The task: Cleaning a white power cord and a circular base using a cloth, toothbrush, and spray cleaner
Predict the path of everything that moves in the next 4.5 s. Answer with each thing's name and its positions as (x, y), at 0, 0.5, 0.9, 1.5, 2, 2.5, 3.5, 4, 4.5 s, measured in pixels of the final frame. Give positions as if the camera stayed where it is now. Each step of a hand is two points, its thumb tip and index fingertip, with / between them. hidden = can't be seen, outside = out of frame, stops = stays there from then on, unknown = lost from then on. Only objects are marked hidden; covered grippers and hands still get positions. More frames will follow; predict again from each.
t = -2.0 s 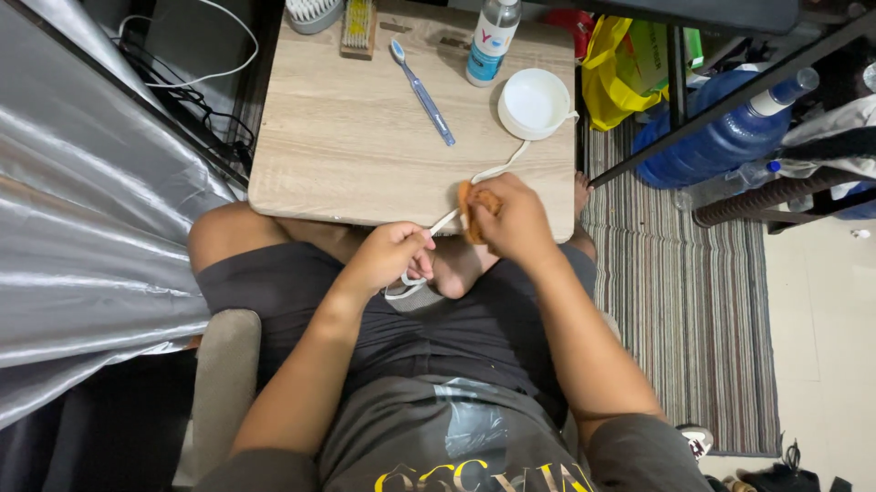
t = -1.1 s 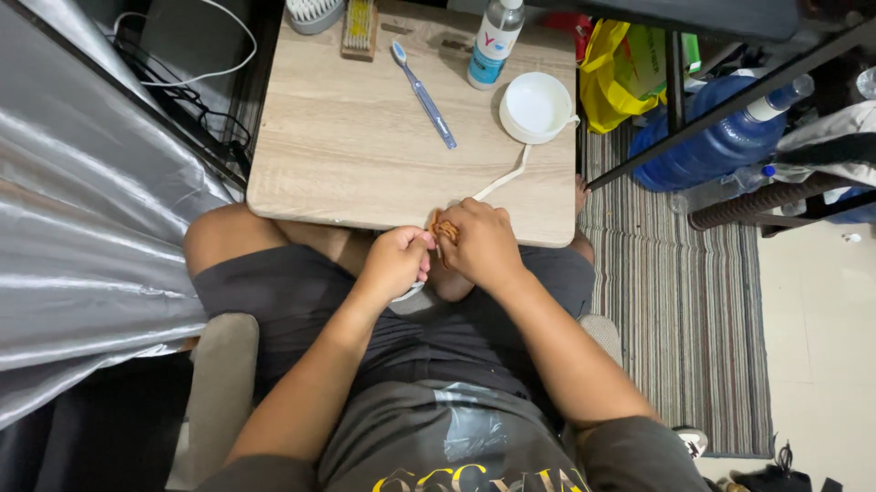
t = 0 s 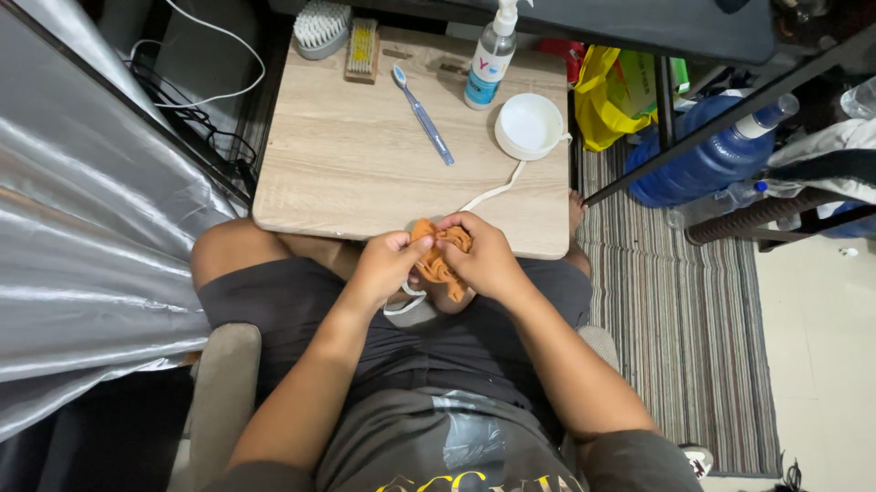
orange cloth: (438, 256) (438, 252) (431, 249) (444, 239) (431, 241) (456, 225) (470, 238) (436, 248) (440, 245)
right hand: (440, 248)/(437, 226) (442, 246)/(440, 227) (439, 253)/(432, 228) (454, 239)/(453, 222) (438, 244)/(436, 236) (472, 219)/(474, 215) (477, 229)/(471, 214) (442, 245)/(436, 234) (446, 246)/(445, 236)

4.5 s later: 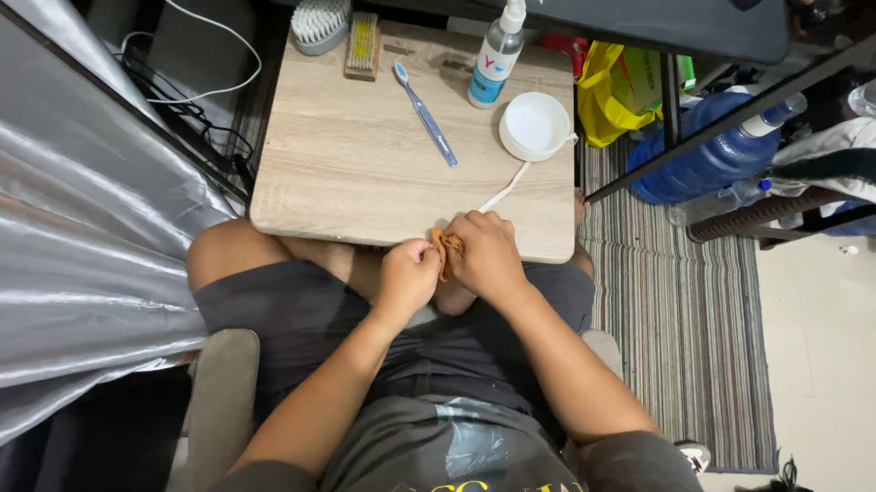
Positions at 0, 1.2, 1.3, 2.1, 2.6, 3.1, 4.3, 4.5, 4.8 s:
orange cloth: (443, 250) (473, 231) (473, 230) (468, 238) (443, 254) (452, 246) (515, 222) (474, 219) (474, 243)
white shoelace-like cord: (439, 245) (447, 238) (447, 237) (446, 241) (438, 248) (439, 245) (446, 207) stops
left hand: (432, 247)/(437, 256) (434, 247)/(440, 257) (435, 247)/(441, 257) (433, 247)/(438, 258) (431, 251)/(437, 265) (431, 249)/(440, 256) (439, 217)/(455, 219) stops
right hand: (450, 251)/(449, 241) (485, 223)/(489, 219) (484, 224)/(489, 220) (479, 231)/(482, 225) (450, 246)/(445, 240) (464, 238)/(461, 228) (482, 261)/(521, 221) (460, 264)/(466, 227) (430, 276)/(427, 264)

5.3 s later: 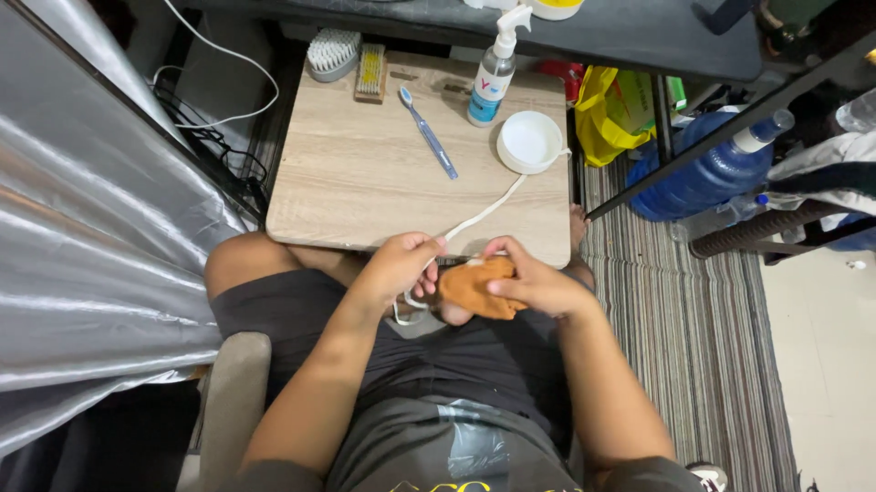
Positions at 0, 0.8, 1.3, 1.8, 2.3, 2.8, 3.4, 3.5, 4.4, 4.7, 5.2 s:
orange cloth: (475, 287) (467, 274) (469, 271) (479, 268) (505, 303) (475, 279) (476, 276) (480, 275) (474, 263) (470, 262) (491, 291)
white shoelace-like cord: (446, 236) (453, 243) (454, 240) (456, 233) (454, 244) (455, 258) (453, 257) (453, 256) (448, 240) (447, 239) (452, 247)
left hand: (442, 243)/(444, 257) (461, 262)/(456, 254) (454, 253)/(452, 254) (450, 245)/(450, 250) (469, 253)/(464, 253) (476, 274)/(471, 265) (473, 273)/(469, 259) (474, 270)/(469, 256) (467, 250)/(459, 247) (463, 246)/(459, 247) (476, 255)/(470, 242)
right hand: (489, 284)/(485, 254) (495, 290)/(489, 270) (490, 267)/(494, 264) (496, 264)/(507, 264) (513, 267)/(504, 249) (493, 264)/(505, 263) (497, 269)/(504, 266) (502, 263)/(502, 267) (490, 280)/(500, 272) (483, 277)/(490, 279) (488, 266)/(507, 266)

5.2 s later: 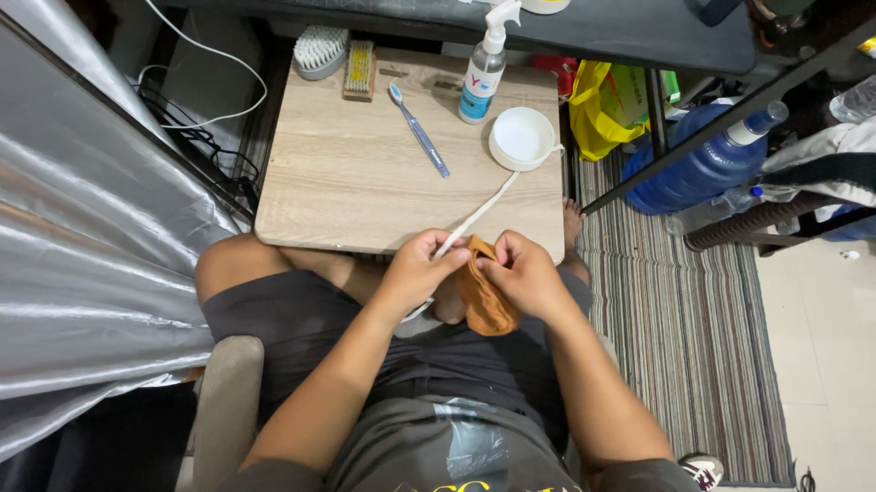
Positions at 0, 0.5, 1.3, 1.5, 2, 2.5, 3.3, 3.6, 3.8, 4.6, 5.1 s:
orange cloth: (485, 290) (467, 295) (509, 292) (460, 255) (460, 249) (429, 251) (437, 293) (458, 264) (472, 262) (433, 294) (428, 285)
left hand: (469, 254)/(463, 240) (459, 265)/(465, 258) (446, 256)/(452, 267) (441, 255)/(449, 266) (434, 256)/(441, 272) (419, 261)/(431, 270) (425, 257)/(436, 269) (421, 263)/(434, 269) (422, 265)/(433, 270) (421, 262)/(432, 270) (416, 259)/(427, 269)
right hand: (482, 265)/(501, 264) (492, 276)/(494, 284) (502, 260)/(494, 251) (470, 273)/(458, 266) (466, 259)/(460, 244) (439, 275)/(427, 261) (447, 275)/(437, 267) (468, 257)/(464, 246) (484, 246)/(481, 231) (445, 274)/(436, 267) (441, 277)/(429, 264)

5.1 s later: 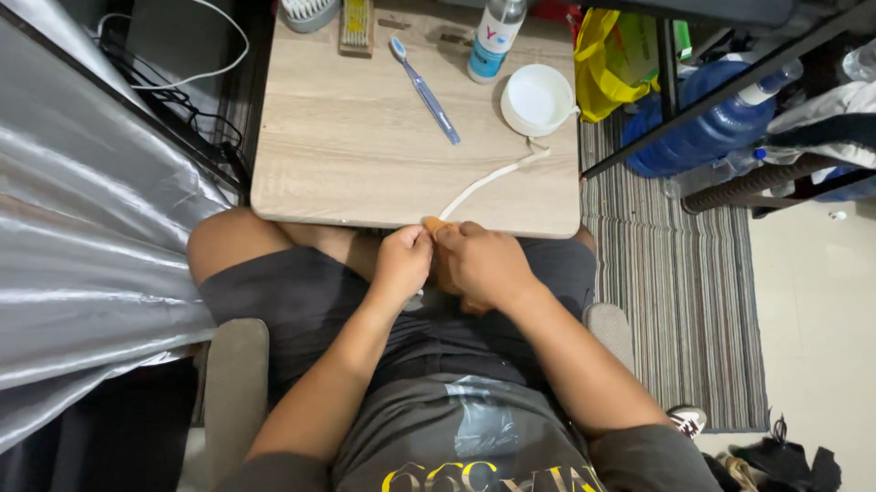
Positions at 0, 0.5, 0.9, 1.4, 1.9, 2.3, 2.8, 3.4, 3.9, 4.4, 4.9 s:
orange cloth: (441, 260) (485, 228) (458, 224) (491, 231) (503, 223) (498, 214) (433, 251) (509, 218) (438, 262) (494, 241) (488, 236)
white shoelace-like cord: (442, 219) (450, 216) (441, 220) (448, 216) (435, 225) (432, 213) (415, 216) (422, 205) (420, 213) (432, 225) (438, 237)
left hand: (424, 232)/(435, 241) (429, 233)/(440, 241) (428, 230)/(440, 238) (427, 233)/(439, 239) (412, 236)/(427, 246) (399, 234)/(407, 240) (397, 231)/(405, 239) (387, 239)/(398, 242) (423, 243)/(427, 250) (424, 241)/(435, 247) (427, 254)/(432, 256)
right hand: (454, 251)/(440, 237) (505, 217)/(494, 205) (467, 242)/(465, 217) (507, 215)/(493, 208) (522, 199)/(511, 187) (517, 201)/(514, 185) (444, 242)/(437, 227) (528, 187)/(520, 181) (452, 248)/(440, 230) (510, 224)/(506, 201) (499, 225)/(493, 204)

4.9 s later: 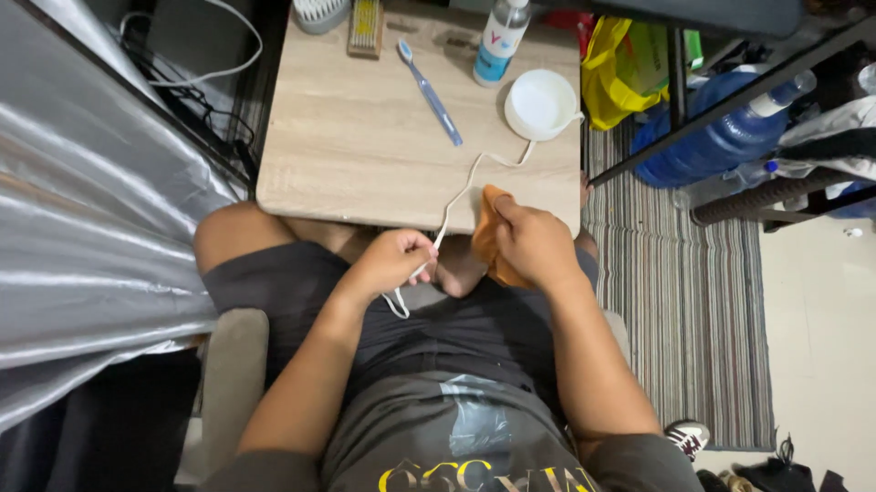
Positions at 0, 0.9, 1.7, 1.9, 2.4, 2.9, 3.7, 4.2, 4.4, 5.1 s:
orange cloth: (490, 236) (485, 239) (448, 222) (445, 224) (479, 225) (451, 248) (488, 229) (456, 240) (452, 250) (479, 225)
white shoelace-like cord: (441, 236) (437, 230) (433, 233) (430, 228) (431, 226) (430, 229) (446, 221) (440, 219) (442, 217) (446, 213)
left hand: (429, 253)/(434, 255) (426, 240)/(434, 246) (427, 254)/(435, 262) (420, 249)/(425, 257) (415, 240)/(421, 249) (420, 241)/(419, 259) (434, 233)/(442, 252) (436, 227)/(448, 245) (432, 228)/(442, 251) (430, 232)/(440, 249)
right hand: (501, 226)/(496, 206) (501, 233)/(495, 210) (459, 220)/(452, 201) (458, 221)/(449, 203) (495, 213)/(488, 195) (466, 238)/(456, 228) (504, 213)/(498, 198) (468, 243)/(463, 234) (464, 241)/(457, 236) (494, 217)/(483, 205)

